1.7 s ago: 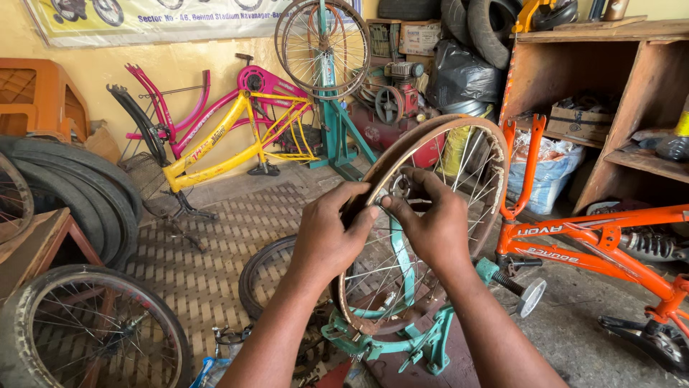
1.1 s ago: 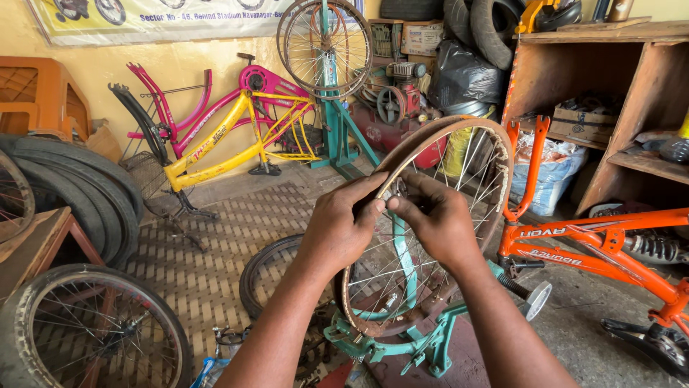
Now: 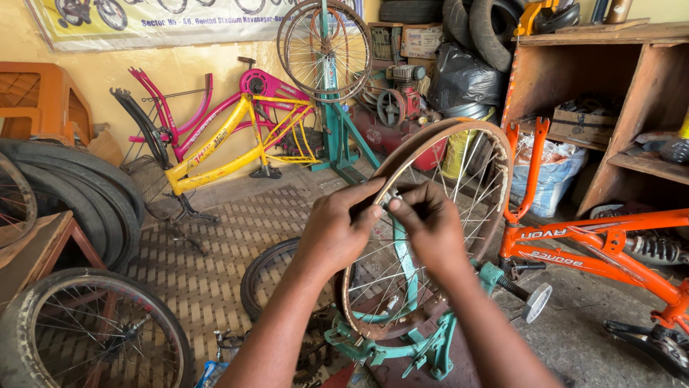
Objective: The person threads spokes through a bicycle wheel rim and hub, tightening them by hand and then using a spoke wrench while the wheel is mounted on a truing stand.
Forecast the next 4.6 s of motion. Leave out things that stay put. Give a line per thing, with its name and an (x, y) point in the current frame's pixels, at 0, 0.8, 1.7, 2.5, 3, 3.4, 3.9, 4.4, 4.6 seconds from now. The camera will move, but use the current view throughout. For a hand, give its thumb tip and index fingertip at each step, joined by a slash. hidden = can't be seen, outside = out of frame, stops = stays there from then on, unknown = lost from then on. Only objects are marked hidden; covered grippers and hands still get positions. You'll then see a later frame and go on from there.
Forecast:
round metal spoke wrench: (392, 198) (404, 177) (406, 177) (419, 184) (420, 183) (399, 187) (398, 190) (464, 226) (502, 251)
left hand: (381, 207)/(383, 177) (395, 188)/(399, 156) (394, 190)/(399, 155) (394, 192)/(396, 162) (390, 193)/(390, 165) (390, 198)/(390, 171) (390, 197)/(392, 171) (383, 212)/(362, 174) (379, 215)/(381, 201)
right hand: (391, 202)/(402, 207) (405, 186)/(406, 182) (412, 183)/(409, 182) (406, 190)/(418, 194) (413, 194)/(424, 195) (405, 190)/(400, 184) (402, 197)/(405, 199) (446, 209)/(458, 207) (494, 255)/(507, 254)

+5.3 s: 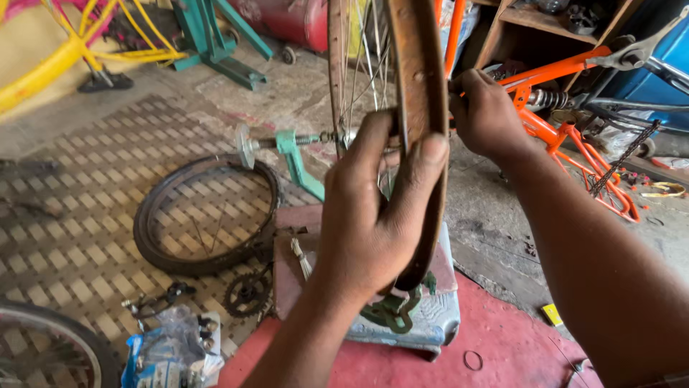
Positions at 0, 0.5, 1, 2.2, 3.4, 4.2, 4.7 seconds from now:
round metal spoke wrench: hidden hidden (445, 89) (446, 89) (446, 90) (445, 89) (465, 88)
left hand: (437, 142)/(436, 138) (358, 270)/(358, 260) (367, 307)/(360, 277) (404, 304)/(383, 277) (358, 296)/(357, 281) (361, 282)/(359, 273) (399, 307)/(383, 292)
right hand: (452, 97)/(460, 87) (447, 97)/(455, 89) (444, 98)/(455, 93) (446, 99)/(455, 94) (446, 100)/(454, 94) (445, 99)/(456, 94) (474, 102)/(480, 97)

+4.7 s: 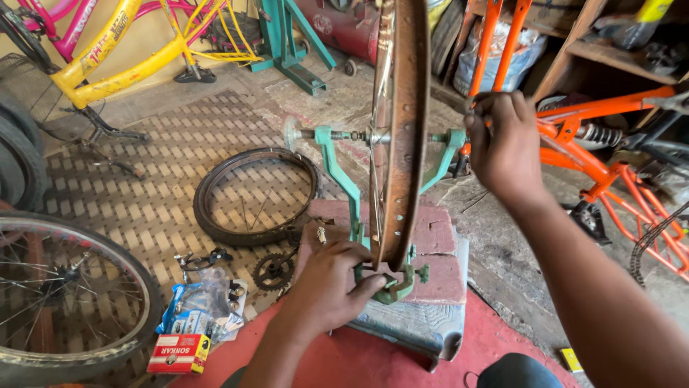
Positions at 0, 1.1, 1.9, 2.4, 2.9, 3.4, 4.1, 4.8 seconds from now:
rusty spoked bicycle wheel: (396, 136) (381, 139) (379, 137) (382, 138) (383, 135) (383, 135) (385, 136) (390, 134)
round metal spoke wrench: (470, 105) (403, 234) (398, 239) (394, 241) (402, 229) (396, 233) (388, 238) (414, 222)
left hand: (383, 279)/(374, 267) (391, 267)/(386, 256) (388, 269)/(385, 260) (392, 267)/(388, 254) (388, 270)/(384, 255) (391, 266)/(386, 253) (387, 268)/(389, 245) (397, 272)/(394, 257)
right hand: (477, 118)/(483, 114) (411, 235)/(397, 227) (416, 227)/(398, 224) (408, 251)/(386, 236) (407, 224)/(395, 219) (399, 233)/(393, 226) (391, 242)/(398, 235) (424, 222)/(414, 210)

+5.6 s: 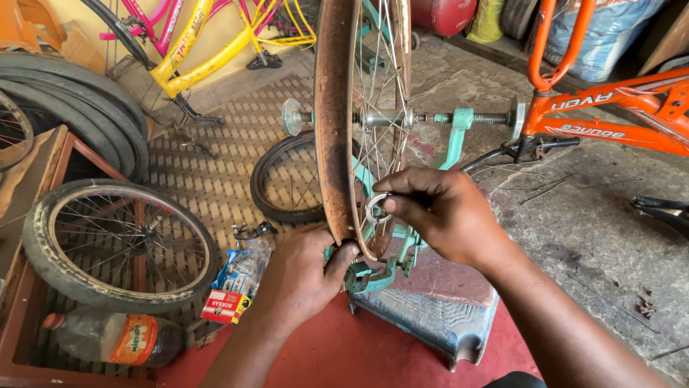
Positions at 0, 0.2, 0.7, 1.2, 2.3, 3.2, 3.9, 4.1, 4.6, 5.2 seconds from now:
rusty spoked bicycle wheel: (363, 119) (361, 119) (362, 119) (362, 118) (356, 122) (341, 128) (331, 133) (322, 135) (329, 138) (334, 137)
round metal spoke wrench: (378, 208) (370, 218) (367, 219) (373, 224) (369, 220) hidden hidden hidden hidden hidden
left hand: (355, 249)/(355, 240) (356, 249)/(355, 239) (356, 249)/(350, 243) (356, 249)/(350, 243) (352, 252)/(333, 253) (324, 250)/(323, 246) (324, 242)/(310, 247) (320, 237)/(303, 245) (326, 249)/(308, 253) (327, 254)/(311, 257)
right hand: (388, 208)/(379, 191) (378, 214)/(365, 198) (384, 235)/(373, 223) (387, 232)/(376, 223) (376, 244)/(339, 224) (378, 237)/(365, 229) (375, 246)/(376, 232) (372, 240)/(369, 230) (385, 242)/(402, 230) (390, 223)/(388, 221)

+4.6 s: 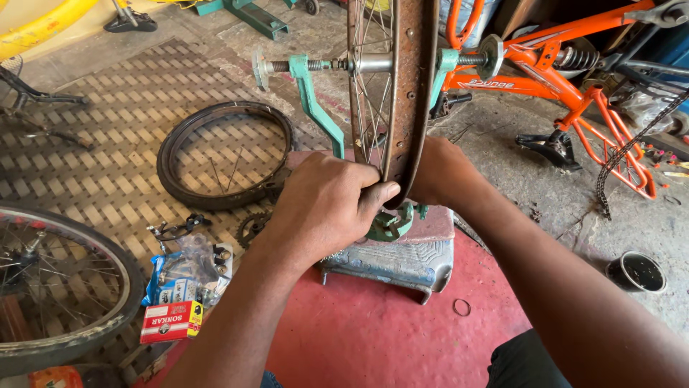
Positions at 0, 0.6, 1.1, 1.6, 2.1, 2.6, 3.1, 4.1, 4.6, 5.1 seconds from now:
round metal spoke wrench: hidden hidden hidden hidden hidden hidden hidden (424, 170) (421, 174) (419, 194)
left hand: (400, 188)/(368, 200) (396, 194)/(367, 205) (396, 195)/(371, 206) (395, 195)/(366, 205) (404, 165)/(381, 171) (403, 175)/(372, 185) (406, 175)/(374, 185) (396, 129)/(371, 156) (382, 202)/(368, 200) (391, 204)/(373, 203)
right hand: (397, 188)/(407, 174) (403, 168)/(397, 167) (385, 181)/(386, 167) (390, 182)/(383, 179) (394, 174)/(388, 176) (393, 168)/(391, 169) (387, 179)/(388, 165) (425, 169)/(418, 162) (429, 180)/(422, 177) (423, 195)/(420, 194)

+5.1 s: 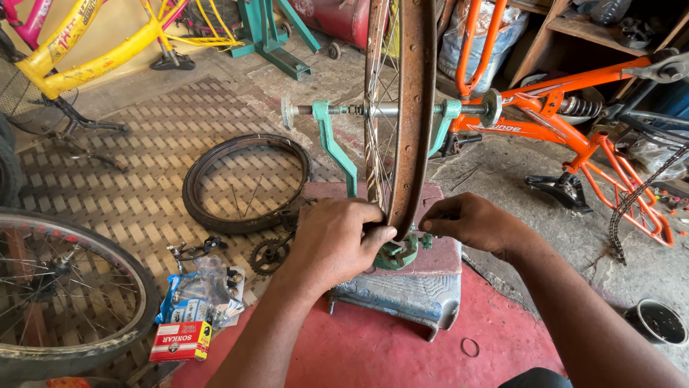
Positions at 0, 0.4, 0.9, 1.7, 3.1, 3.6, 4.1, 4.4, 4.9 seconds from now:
round metal spoke wrench: (423, 226) (423, 215) (424, 202) (398, 221) (392, 220) (390, 218) (391, 219) (389, 223) (396, 221)
left hand: (395, 233)/(378, 232) (404, 221)/(383, 219) (402, 244)/(391, 222) (398, 237)/(394, 229) (397, 239)/(401, 227) (398, 240)/(398, 229) (396, 239)/(391, 228) (398, 238)/(397, 222) (398, 238)/(392, 228)
right hand: (427, 228)/(424, 226) (432, 218)/(428, 215) (429, 205)/(424, 187) (405, 210)/(395, 200) (387, 214)/(411, 211) (399, 211)/(387, 197) (394, 215)/(402, 210) (388, 211)/(377, 211) (391, 212)/(391, 209)

